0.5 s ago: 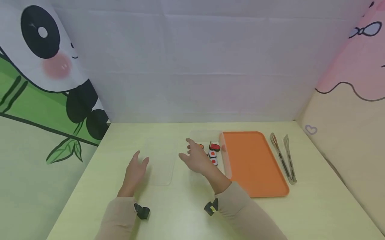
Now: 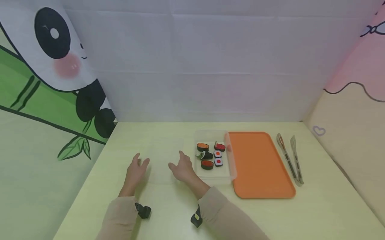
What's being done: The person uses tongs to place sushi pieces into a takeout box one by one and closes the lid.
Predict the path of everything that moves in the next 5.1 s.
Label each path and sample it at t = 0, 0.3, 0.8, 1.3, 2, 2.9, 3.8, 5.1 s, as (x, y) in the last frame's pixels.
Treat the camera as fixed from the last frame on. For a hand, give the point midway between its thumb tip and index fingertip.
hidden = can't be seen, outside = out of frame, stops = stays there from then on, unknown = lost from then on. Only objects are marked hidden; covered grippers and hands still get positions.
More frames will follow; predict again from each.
clear plastic takeout box lid: (164, 160) (164, 160) (163, 162) (162, 146) (206, 136) (216, 141) (213, 154) (213, 155)
left hand: (138, 156) (142, 158) (140, 161) (141, 153) (180, 135) (194, 140) (192, 147) (192, 148)
right hand: (170, 156) (171, 159) (170, 161) (171, 151) (220, 134) (226, 137) (226, 151) (223, 145)

